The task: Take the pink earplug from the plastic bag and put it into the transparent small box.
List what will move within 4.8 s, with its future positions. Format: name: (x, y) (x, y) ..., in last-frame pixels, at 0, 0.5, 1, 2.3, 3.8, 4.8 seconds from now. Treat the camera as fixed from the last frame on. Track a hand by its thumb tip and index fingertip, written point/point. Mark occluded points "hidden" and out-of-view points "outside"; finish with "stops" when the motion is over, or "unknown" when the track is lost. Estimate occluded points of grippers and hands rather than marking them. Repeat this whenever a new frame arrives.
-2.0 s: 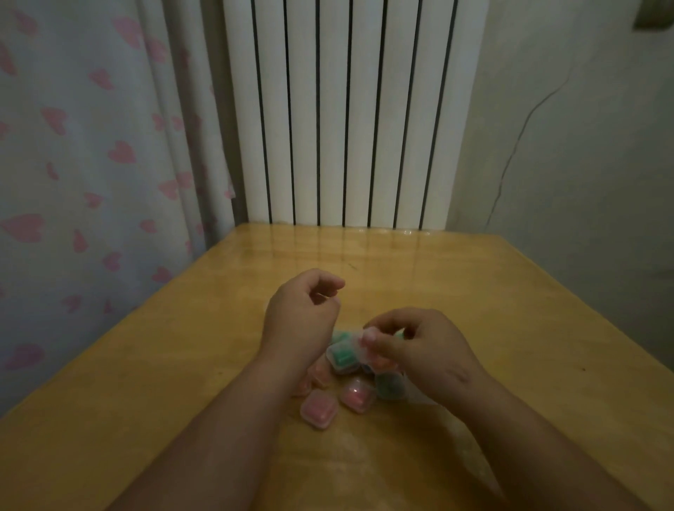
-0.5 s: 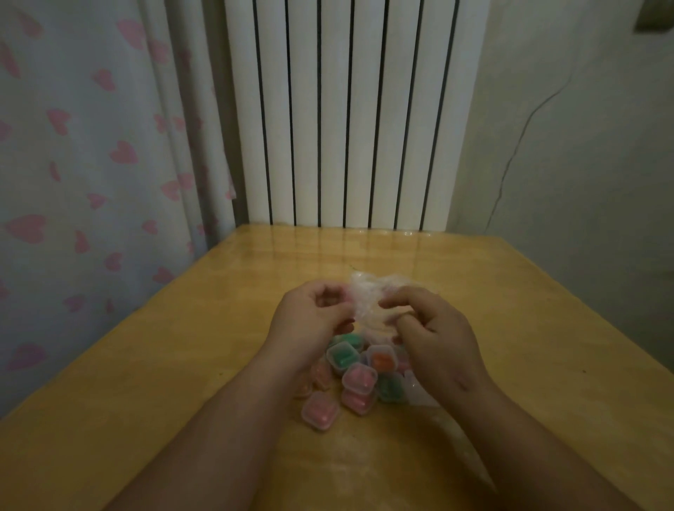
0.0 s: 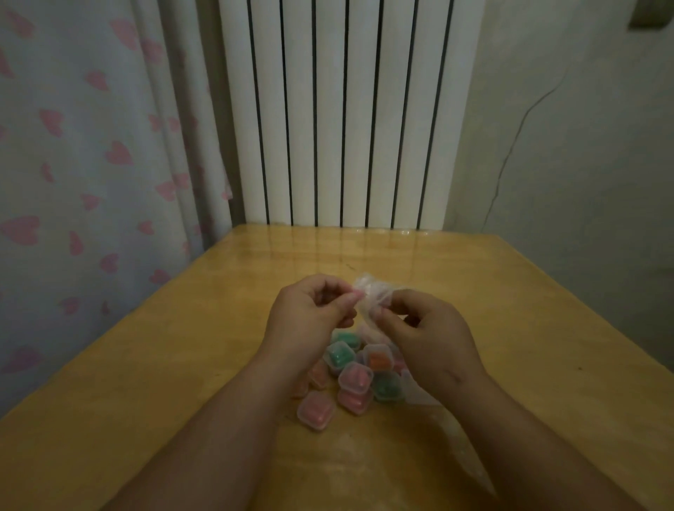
clear plastic bag: (372, 297) (378, 308) (377, 313) (379, 310) (370, 306) hidden
pink earplug: (358, 295) (364, 308) (366, 314) (371, 309) (397, 299) hidden
left hand: (358, 294)/(356, 293) (351, 310)/(364, 306) (352, 320)/(364, 312) (355, 311)/(357, 306) (347, 311)/(349, 305) (311, 298)/(313, 280)
right hand: (373, 304)/(370, 312) (387, 310)/(381, 322) (377, 318)/(379, 320) (381, 312)/(380, 320) (390, 307)/(391, 307) (401, 359)/(404, 344)

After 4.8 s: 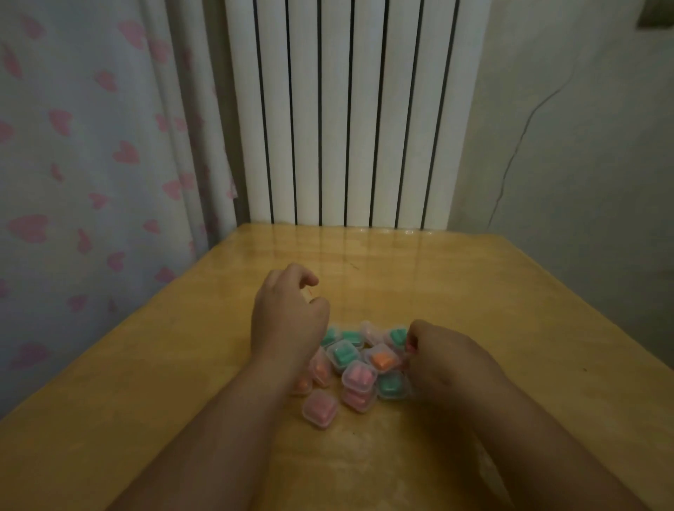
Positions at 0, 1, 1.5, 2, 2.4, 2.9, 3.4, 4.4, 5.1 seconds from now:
pink earplug: hidden (413, 291) hidden hidden hidden hidden hidden (401, 310) (376, 310)
small transparent hinged box: hidden (393, 331) (373, 300) (371, 298) (371, 301) (374, 304) (384, 302) (368, 312) (368, 310)
left hand: (315, 297)/(318, 279) (383, 314)/(364, 308) (354, 309)/(366, 288) (358, 310)/(365, 281) (380, 315)/(367, 277) (384, 317)/(373, 278) (380, 287)/(382, 299) (371, 324)/(375, 286) (377, 323)/(378, 283)
right hand: (405, 358)/(408, 344) (404, 286)/(400, 291) (421, 306)/(408, 297) (378, 306)/(371, 322) (380, 309)/(374, 329) (387, 323)/(393, 338) (394, 333)/(396, 338) (392, 304)/(390, 294) (375, 304)/(383, 304)

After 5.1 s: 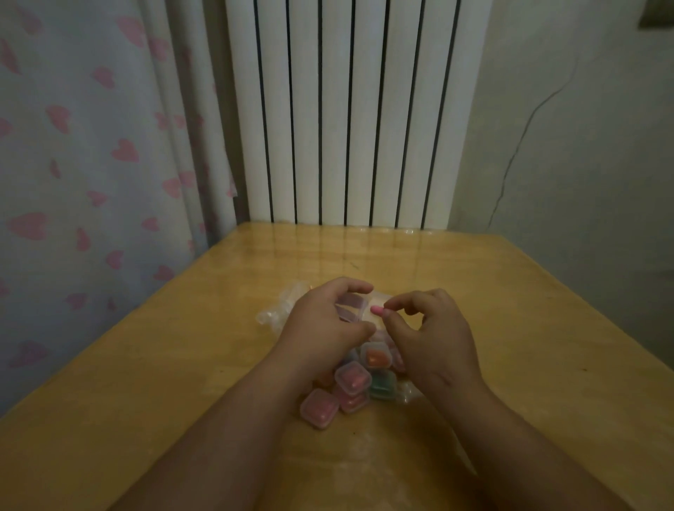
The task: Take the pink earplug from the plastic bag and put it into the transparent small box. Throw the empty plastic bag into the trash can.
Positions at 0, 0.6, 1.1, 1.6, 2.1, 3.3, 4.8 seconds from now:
clear plastic bag: (279, 308) (279, 308) (279, 308) (279, 308) hidden (397, 306) (551, 353)
pink earplug: (377, 310) (383, 308) (373, 319) (378, 314) (408, 348) (408, 384) hidden
small transparent hinged box: (369, 310) (381, 304) (374, 307) (387, 304) (403, 334) (409, 374) (409, 374)
left hand: (377, 322)/(378, 282) (362, 292)/(383, 283) (376, 316)/(369, 276) (352, 283)/(360, 275) (320, 303)/(332, 298) (378, 310)/(388, 306) (442, 327)/(452, 304)
right hand: (376, 303)/(384, 303) (384, 306)/(398, 292) (387, 292)/(386, 294) (391, 301)/(393, 297) (406, 317)/(405, 313) (399, 300)/(404, 288) (491, 308)/(489, 315)

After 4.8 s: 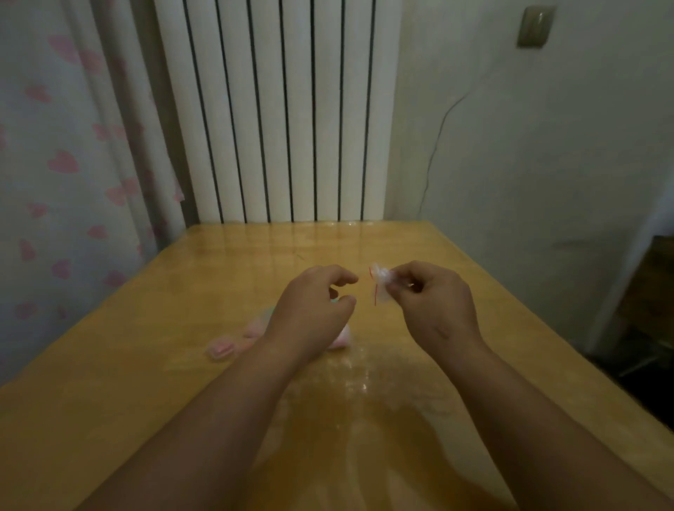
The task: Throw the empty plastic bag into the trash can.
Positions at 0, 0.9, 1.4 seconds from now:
clear plastic bag: (382, 284) outside outside
left hand: (353, 291)/(360, 273) outside outside
right hand: (384, 272)/(384, 278) outside outside

